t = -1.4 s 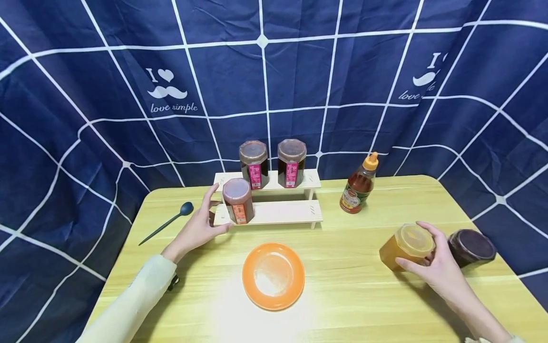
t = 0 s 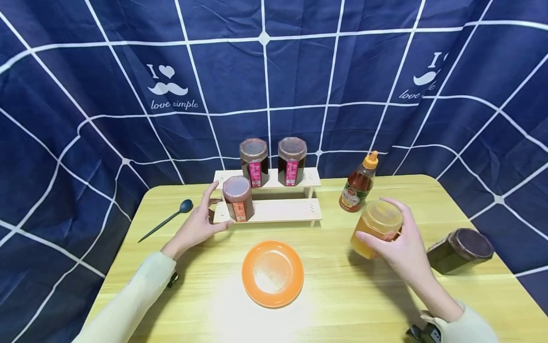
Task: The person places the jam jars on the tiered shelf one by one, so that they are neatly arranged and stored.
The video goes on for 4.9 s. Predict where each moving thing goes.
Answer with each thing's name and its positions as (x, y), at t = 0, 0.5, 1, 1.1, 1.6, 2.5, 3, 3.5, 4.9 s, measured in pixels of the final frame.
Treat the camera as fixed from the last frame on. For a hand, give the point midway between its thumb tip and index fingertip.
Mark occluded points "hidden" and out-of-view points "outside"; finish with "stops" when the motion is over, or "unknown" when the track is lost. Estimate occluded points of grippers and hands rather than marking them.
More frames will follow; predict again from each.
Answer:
yellow jam jar: (375, 229) (343, 210) (306, 200) (301, 199) (281, 199) (273, 196) stops
right hand: (380, 216) (346, 197) (309, 190) (303, 190) (282, 190) (273, 189) (277, 189) (291, 201) (505, 236)

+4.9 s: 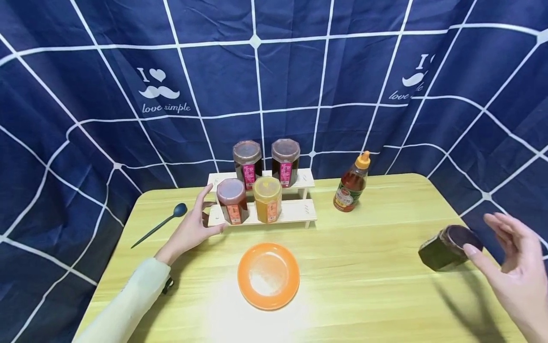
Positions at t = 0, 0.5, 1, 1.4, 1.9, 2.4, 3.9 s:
dark purple jam jar: (450, 248) (450, 248) (451, 249) (441, 247) (430, 236) (411, 222) hidden
right hand: (494, 232) (496, 251) (469, 247) (457, 244) (444, 229) (422, 214) unknown

